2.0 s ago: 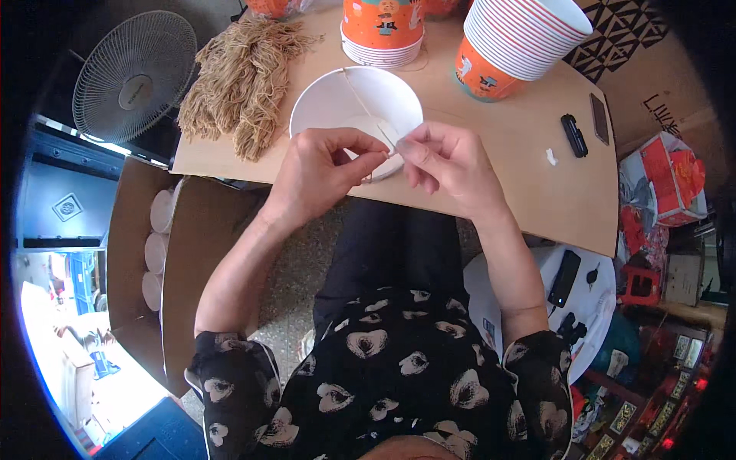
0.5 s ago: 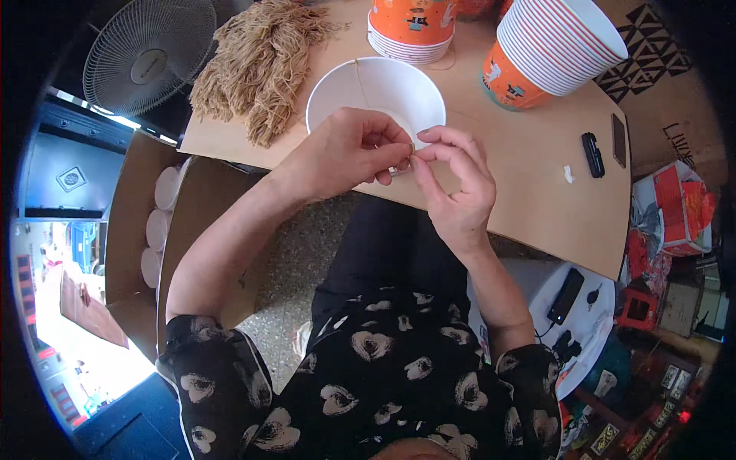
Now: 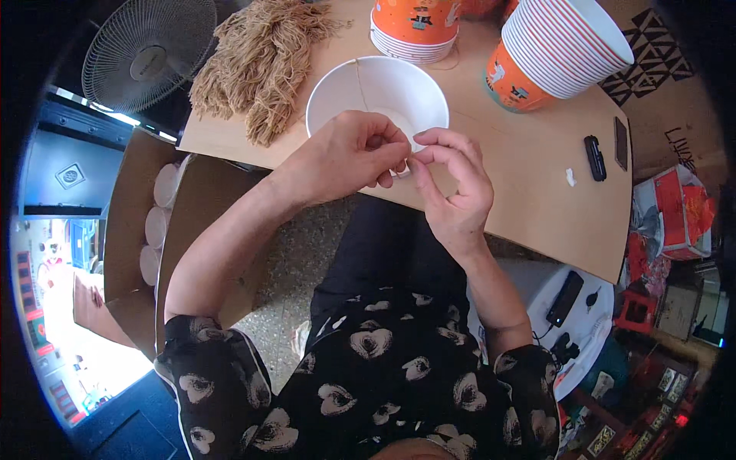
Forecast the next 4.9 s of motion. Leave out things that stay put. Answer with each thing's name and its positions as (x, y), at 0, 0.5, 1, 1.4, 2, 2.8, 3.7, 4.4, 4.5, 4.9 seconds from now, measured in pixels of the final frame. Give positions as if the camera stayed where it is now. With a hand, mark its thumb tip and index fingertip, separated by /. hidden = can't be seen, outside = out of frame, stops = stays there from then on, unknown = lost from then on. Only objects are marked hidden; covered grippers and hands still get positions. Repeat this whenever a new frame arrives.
orange paper bucket with white interior: (377, 106) (377, 105) (381, 107) (383, 108) (391, 118) (389, 118) (382, 120) (358, 109) stops
piece of tan twine: (408, 158) (408, 158) (424, 145) (430, 147) (426, 165) (441, 148) (370, 134) (437, 133) stops
left hand: (408, 151)/(404, 159) (404, 155)/(404, 159) (406, 168)/(412, 153) (423, 165)/(426, 162) (422, 179)/(425, 169) (420, 185)/(424, 175) (415, 165)/(417, 168) (388, 174)/(386, 167) (388, 174)/(384, 166) (385, 164)/(380, 163)
right hand: (414, 163)/(421, 159) (415, 162)/(421, 157) (436, 153)/(445, 147) (460, 154)/(468, 132) (441, 167)/(438, 156) (456, 165)/(453, 153) (434, 183)/(441, 171) (453, 150)/(439, 146) (450, 149)/(437, 144) (449, 148)/(436, 139)

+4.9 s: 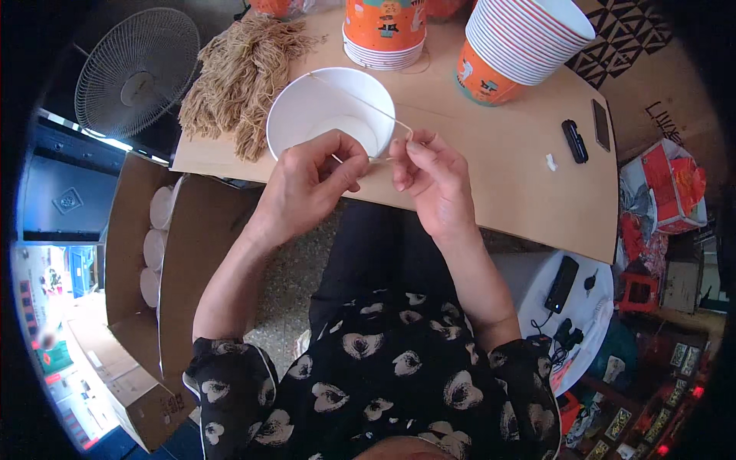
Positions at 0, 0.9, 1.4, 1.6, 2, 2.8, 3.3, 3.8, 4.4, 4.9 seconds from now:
orange paper bucket with white interior: (331, 117) (332, 120) (336, 119) (336, 118) (343, 123) (316, 117) (341, 105) (358, 108) (360, 111) (352, 112)
piece of tan twine: (407, 129) (383, 161) (380, 150) (376, 153) (389, 149) (374, 138) (401, 127) (425, 132) (413, 120) (408, 120)
left hand: (362, 164)/(359, 164) (372, 165)/(370, 169) (362, 164)/(366, 164) (362, 165)/(366, 164) (371, 165)/(379, 170) (357, 156)/(359, 162) (378, 149)/(377, 161) (403, 141)/(410, 152) (392, 154)/(398, 158) (379, 139)/(383, 155)
right hand: (421, 144)/(409, 137) (400, 163)/(398, 159) (396, 139)/(391, 147) (389, 145)/(386, 152) (399, 145)/(402, 144) (389, 133)/(389, 135) (412, 125)/(414, 130) (439, 125)/(436, 126) (419, 127)/(414, 128) (416, 132)/(411, 133)

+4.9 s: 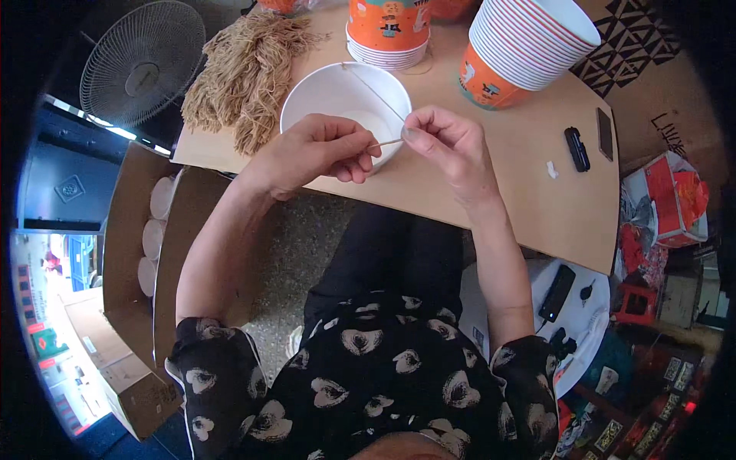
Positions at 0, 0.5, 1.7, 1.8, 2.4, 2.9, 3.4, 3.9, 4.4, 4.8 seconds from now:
piece of tan twine: (401, 121) (391, 132) (385, 117) (385, 117) (385, 131) (378, 138) (378, 146) stops
left hand: (372, 139)/(375, 155) (379, 157)/(380, 157) (361, 158)/(363, 144) (361, 157)/(362, 144) (363, 139)/(365, 142) (369, 148)/(370, 143) stops
right hand: (409, 133)/(404, 134) (399, 132)/(394, 133) (378, 139)/(375, 151) (378, 139)/(375, 151) (395, 127)/(398, 115) (385, 148)/(390, 140) (383, 151)/(390, 147) (381, 164)/(390, 155) (382, 161)/(385, 155) (375, 162)/(385, 151)

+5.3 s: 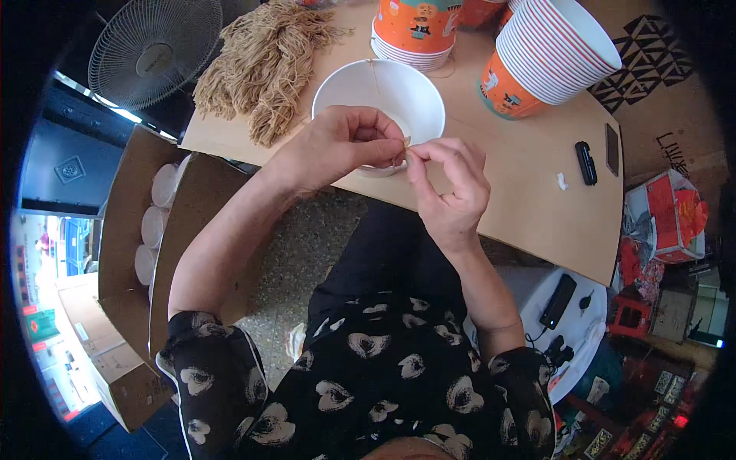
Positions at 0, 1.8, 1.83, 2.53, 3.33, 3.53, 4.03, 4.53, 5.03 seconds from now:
right hand: (411, 158)/(417, 155) (415, 153)/(421, 143) (415, 154)/(421, 143) (420, 149)/(422, 148) (420, 151)/(421, 143) (422, 147)/(419, 144) (415, 157)/(419, 148) stops

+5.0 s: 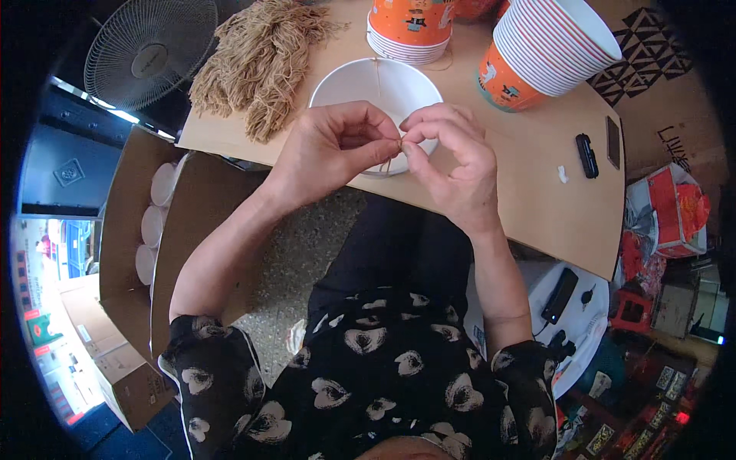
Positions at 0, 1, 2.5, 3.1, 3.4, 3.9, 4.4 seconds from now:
right hand: (409, 148)/(415, 143) (420, 147)/(417, 139) (420, 147)/(418, 144) (424, 143)/(415, 144) (429, 141)/(418, 139) (422, 144)/(415, 143) (427, 140)/(418, 138)

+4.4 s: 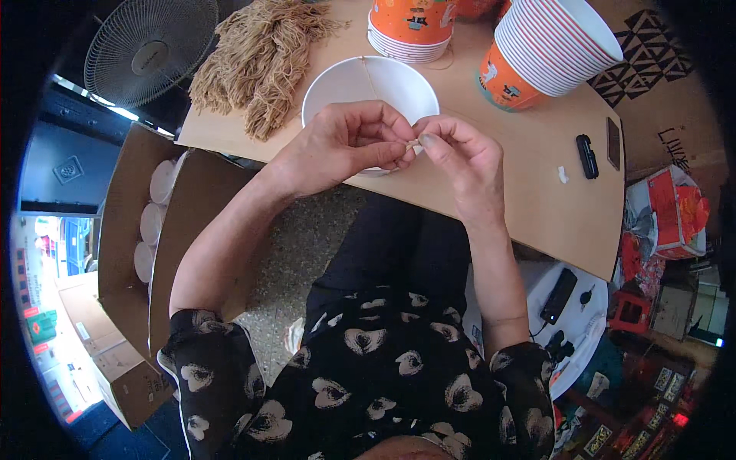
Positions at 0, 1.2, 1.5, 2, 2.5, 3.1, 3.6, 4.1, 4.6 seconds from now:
piece of tan twine: (413, 143) (414, 138) (413, 145) (416, 145) (418, 131) (434, 124) (467, 113) (437, 83) (414, 55)
left hand: (401, 151)/(408, 141) (403, 135)/(408, 144) (403, 141)/(410, 148) (407, 153)/(407, 154) (404, 138)/(406, 142) (402, 160)/(402, 154) (383, 160)/(387, 154) (383, 157)/(392, 146) (386, 163)/(389, 143)
right hand: (428, 138)/(419, 136) (435, 138)/(427, 129) (424, 143)/(422, 135) (427, 137)/(421, 135) (414, 152)/(411, 130) (443, 135)/(449, 135) (473, 118)/(473, 117) (446, 89)/(445, 72) (427, 63)/(421, 67)

